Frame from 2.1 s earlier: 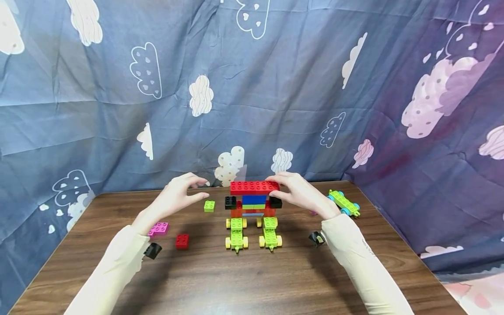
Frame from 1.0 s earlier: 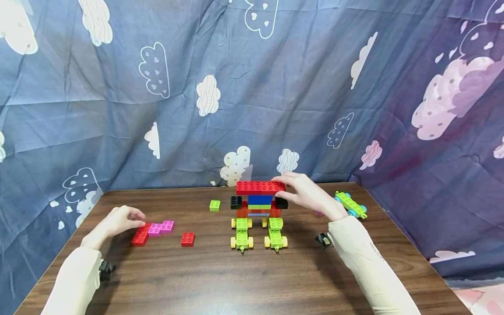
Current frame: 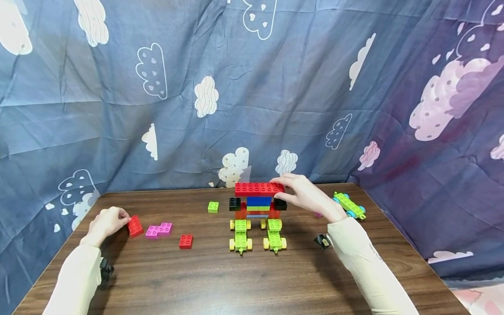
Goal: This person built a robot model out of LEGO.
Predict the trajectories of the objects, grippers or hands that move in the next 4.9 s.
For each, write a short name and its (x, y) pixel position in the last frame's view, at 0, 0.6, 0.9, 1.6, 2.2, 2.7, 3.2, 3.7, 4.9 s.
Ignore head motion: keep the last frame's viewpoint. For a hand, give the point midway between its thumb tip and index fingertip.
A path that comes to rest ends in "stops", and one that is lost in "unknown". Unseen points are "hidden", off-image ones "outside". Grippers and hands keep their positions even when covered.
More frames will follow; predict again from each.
red 2x4 brick: (135, 226) (146, 217) (146, 217) (152, 214) (159, 204) (178, 186) (201, 174) (226, 171) (258, 181)
left hand: (136, 220) (144, 213) (145, 216) (152, 219) (159, 208) (178, 189) (200, 177) (224, 172) (258, 181)

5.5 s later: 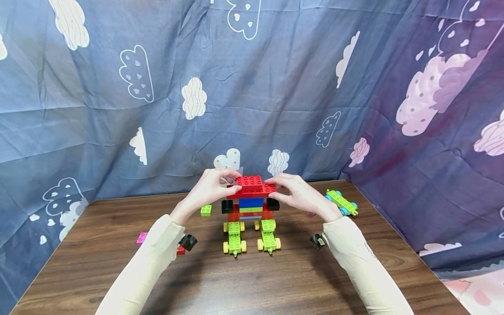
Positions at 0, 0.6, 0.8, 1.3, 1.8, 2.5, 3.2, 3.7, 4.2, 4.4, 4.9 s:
right hand: (275, 190) (275, 190) (275, 190) (272, 185) (267, 184) stops

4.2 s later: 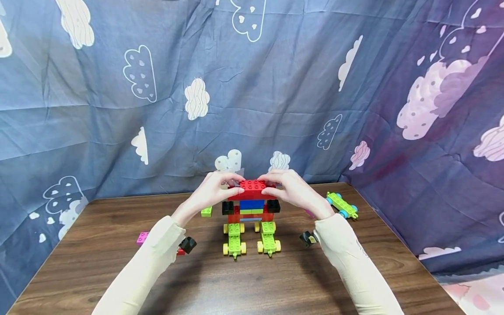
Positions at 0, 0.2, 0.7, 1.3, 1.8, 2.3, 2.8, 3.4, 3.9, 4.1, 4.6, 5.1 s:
pink 2x2 brick: hidden hidden hidden hidden hidden hidden (158, 234) (158, 234) (158, 234) (157, 233) (165, 227) (169, 218)
left hand: (252, 186) (252, 187) (252, 187) (253, 188) (252, 187) (244, 188) (226, 190) (193, 211) (169, 229) (170, 230) (175, 229) (178, 220)

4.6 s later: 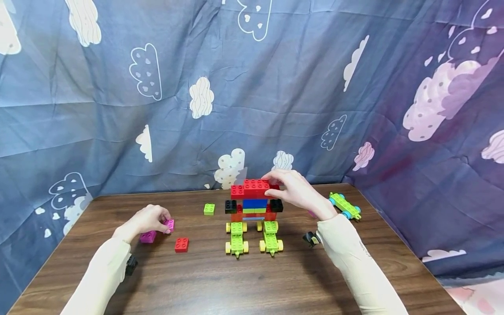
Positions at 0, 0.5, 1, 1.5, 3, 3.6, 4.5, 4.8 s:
pink 2x2 brick: (169, 225) (173, 216) (190, 197) (210, 187) (231, 186) stops
left hand: (178, 227) (181, 218) (198, 199) (217, 190) (241, 187) stops

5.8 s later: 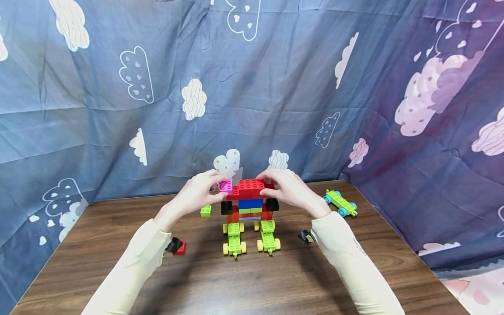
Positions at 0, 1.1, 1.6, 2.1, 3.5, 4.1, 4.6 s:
pink 2x2 brick: hidden hidden hidden (144, 239) (149, 235) (156, 222) (168, 210)
left hand: (237, 188) (236, 189) (230, 188) (189, 199) (157, 237) (164, 224) (176, 211)

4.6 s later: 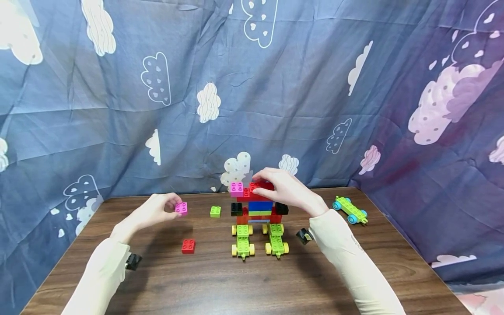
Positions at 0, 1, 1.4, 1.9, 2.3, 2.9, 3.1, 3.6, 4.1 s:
pink 2x2 brick: (181, 208) (211, 187) (220, 182) (226, 182) stops
left hand: (188, 210) (218, 188) (227, 183) (234, 184) stops
right hand: (262, 188) (246, 190) stops

